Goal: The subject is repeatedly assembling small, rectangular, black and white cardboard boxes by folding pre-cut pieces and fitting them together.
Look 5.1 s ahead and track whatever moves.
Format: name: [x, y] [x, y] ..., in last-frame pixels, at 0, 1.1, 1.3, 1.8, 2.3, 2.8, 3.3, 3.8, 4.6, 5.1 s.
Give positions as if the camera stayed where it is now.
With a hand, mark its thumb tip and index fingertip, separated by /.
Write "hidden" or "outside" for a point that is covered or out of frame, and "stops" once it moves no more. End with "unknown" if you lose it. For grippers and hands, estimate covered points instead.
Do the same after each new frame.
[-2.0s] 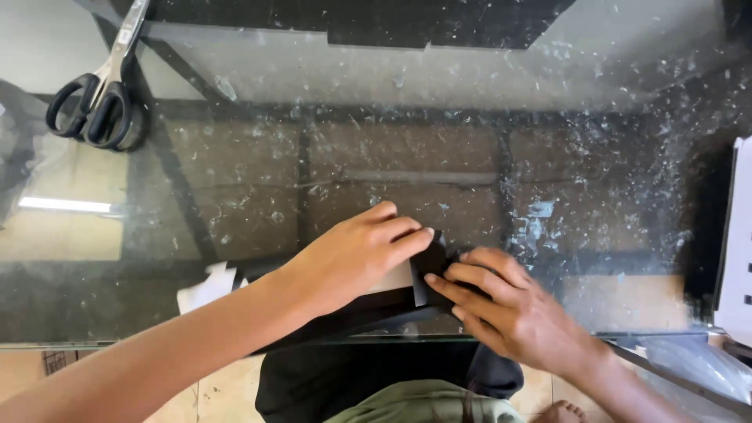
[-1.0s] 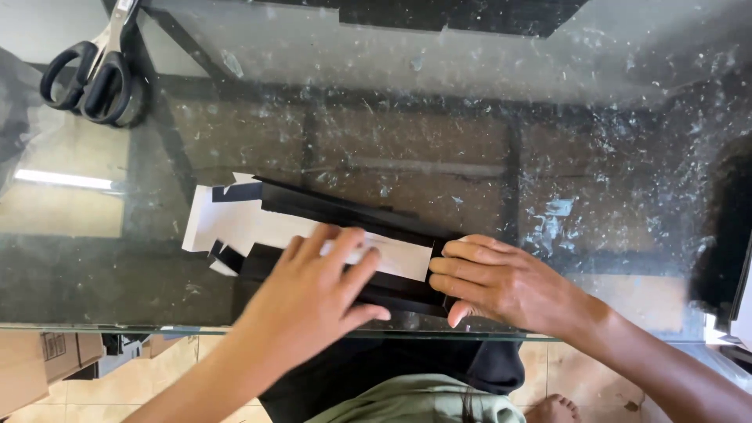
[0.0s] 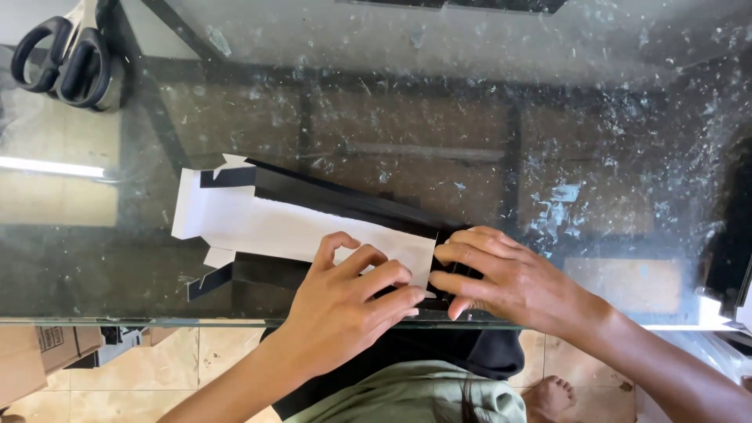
black and white cardboard box: [323, 239] [499, 225] [499, 225] [498, 219] [483, 218] [459, 304] [434, 309] [434, 321] [428, 315] [426, 328]
left hand: [416, 293]/[414, 294] [414, 319]/[420, 286] [417, 322]/[420, 278] [433, 307]/[421, 294] [435, 331]/[424, 304] [446, 402]/[440, 353] [422, 265]/[421, 217] [417, 263]/[416, 257] [408, 261]/[425, 253] [394, 262]/[417, 259]
right hand: [440, 311]/[437, 279] [483, 302]/[507, 231] [455, 326]/[471, 243] [423, 313]/[446, 291] [461, 316]/[467, 272] [476, 265]/[532, 199] [461, 288]/[472, 248] [457, 287]/[456, 248] [451, 263]/[441, 250] [458, 270]/[470, 240]

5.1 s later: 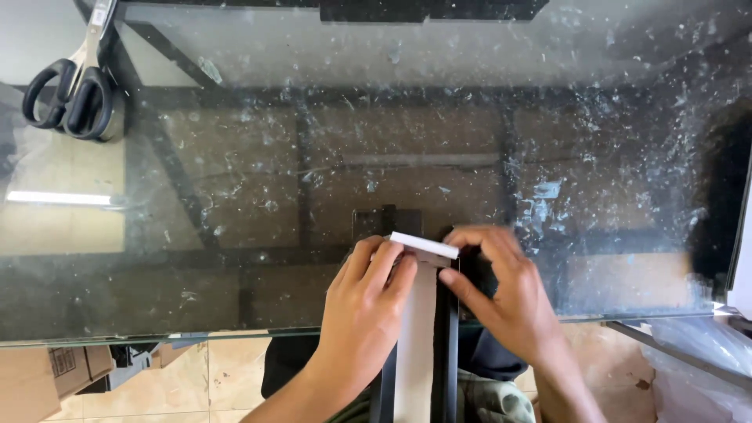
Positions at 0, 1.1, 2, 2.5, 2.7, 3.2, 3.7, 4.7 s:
black and white cardboard box: [417, 329] [412, 349] [351, 282] [346, 267] stops
left hand: [383, 267]/[404, 263] [390, 330]/[391, 278] [392, 243]/[432, 225] [400, 238]/[435, 225] [398, 238]/[437, 226] [363, 263]/[373, 238] [307, 302]/[275, 273] [416, 312]/[425, 291]
right hand: [445, 271]/[456, 242] [428, 268]/[434, 263] [464, 302]/[437, 273] [469, 283]/[439, 280] [452, 288]/[438, 286] [467, 284]/[430, 287] [483, 277]/[427, 286] [471, 273]/[432, 288]

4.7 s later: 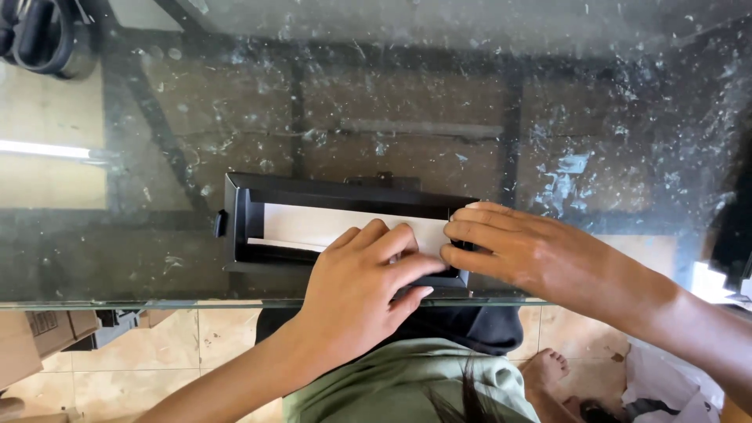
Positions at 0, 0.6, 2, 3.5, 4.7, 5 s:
black and white cardboard box: [349, 230] [407, 172] [494, 218] [542, 152] outside outside
left hand: [429, 284]/[441, 262] [451, 313]/[430, 272] [414, 282]/[427, 259] [411, 228]/[427, 176] [408, 217]/[409, 184] [406, 214]/[411, 182]
right hand: [491, 245]/[448, 259] [456, 318]/[464, 270] [442, 306]/[464, 233] [624, 248]/[637, 221] outside outside

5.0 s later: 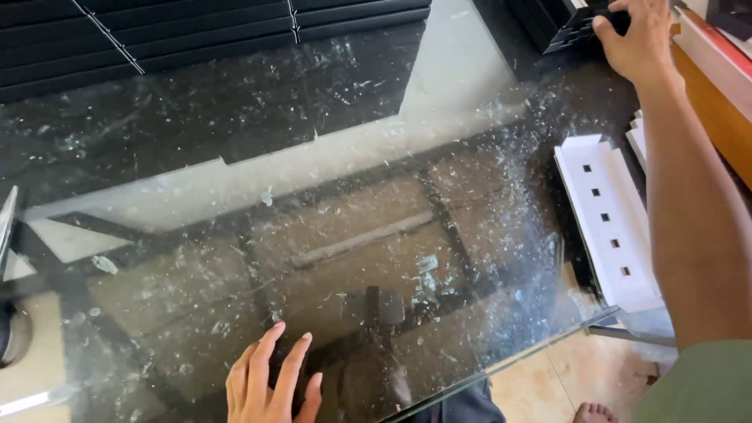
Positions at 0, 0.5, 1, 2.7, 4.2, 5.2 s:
black and white cardboard box: [599, 8] outside outside hidden hidden hidden
left hand: [312, 368]/[307, 339] [313, 374]/[303, 345] [295, 360]/[309, 346] outside [315, 418]/[332, 405] outside
right hand: [599, 17]/[613, 7] outside outside [664, 253]/[680, 227] outside [618, 238]/[618, 215]

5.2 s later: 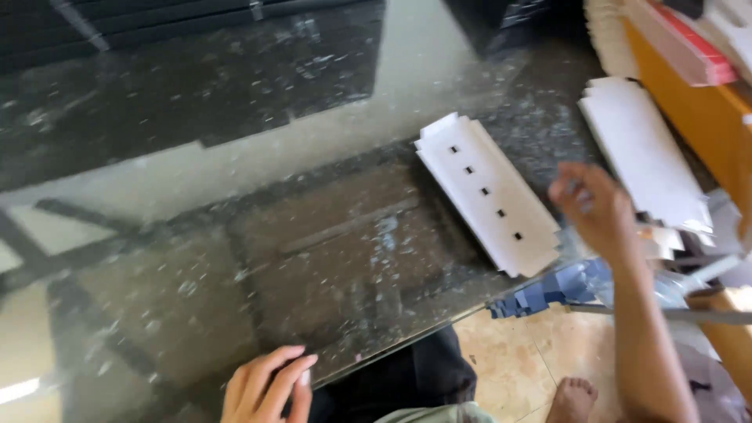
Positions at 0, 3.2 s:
stack of cardboard inserts with five square holes: [488, 194] [428, 193]
left hand: [295, 366]/[313, 359] outside
right hand: [562, 188]/[564, 167] [456, 220]/[455, 199]

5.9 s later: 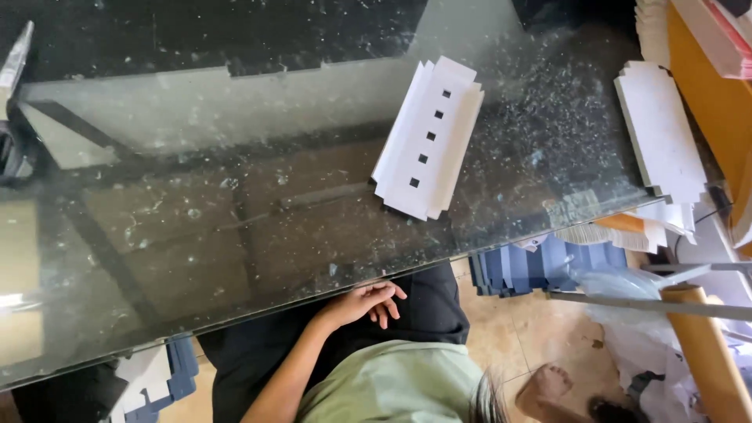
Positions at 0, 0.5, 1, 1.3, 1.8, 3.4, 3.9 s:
stack of cardboard inserts with five square holes: [430, 137] [430, 137] [433, 145] [542, 108] [683, 120] [657, 126] [660, 103]

